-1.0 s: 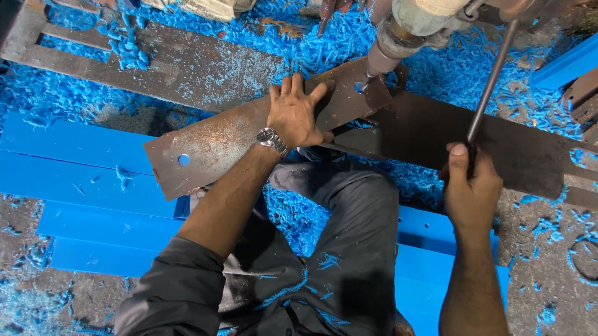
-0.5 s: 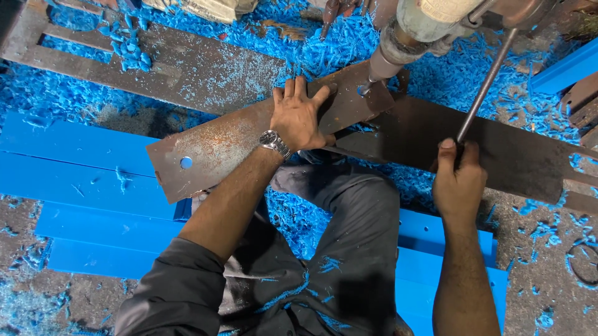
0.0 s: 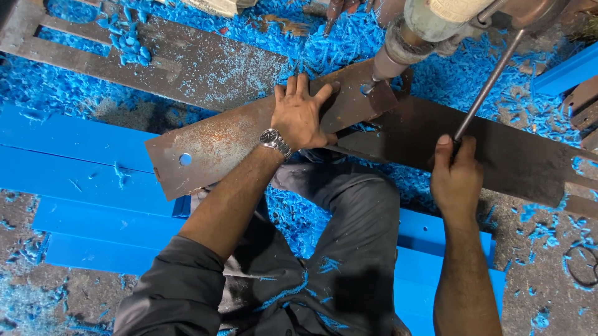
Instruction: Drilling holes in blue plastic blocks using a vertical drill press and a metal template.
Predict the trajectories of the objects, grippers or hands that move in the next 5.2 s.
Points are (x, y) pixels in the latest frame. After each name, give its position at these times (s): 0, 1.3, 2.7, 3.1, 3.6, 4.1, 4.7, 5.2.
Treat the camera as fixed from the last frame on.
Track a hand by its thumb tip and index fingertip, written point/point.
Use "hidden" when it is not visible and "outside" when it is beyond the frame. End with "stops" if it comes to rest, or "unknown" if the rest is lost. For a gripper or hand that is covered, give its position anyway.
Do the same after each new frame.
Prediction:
drill press feed handle: (489, 86) (485, 75) (485, 52) (553, 33) (538, 41) (524, 52) (513, 47) (520, 53)
right hand: (443, 137)/(453, 140) (436, 114)/(452, 112) (444, 66)/(466, 63) (447, 62)/(475, 46) (433, 45)/(450, 30) (457, 22)/(467, 14) (466, 22)/(473, 23) (501, 61)/(495, 82)

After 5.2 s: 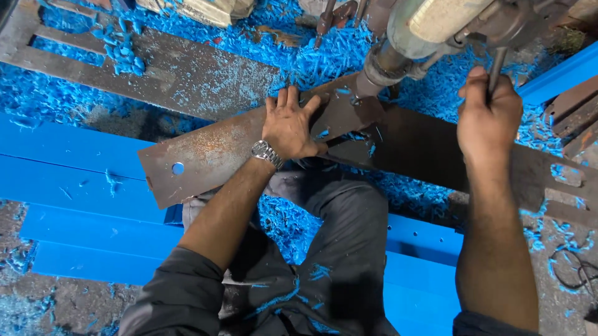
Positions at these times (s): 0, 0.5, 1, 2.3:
drill press feed handle: (498, 63) (495, 59) (489, 61) (481, 55)
right hand: (480, 71)/(475, 91) (473, 67)/(467, 97) (472, 72)/(467, 98) (467, 47)/(456, 58)

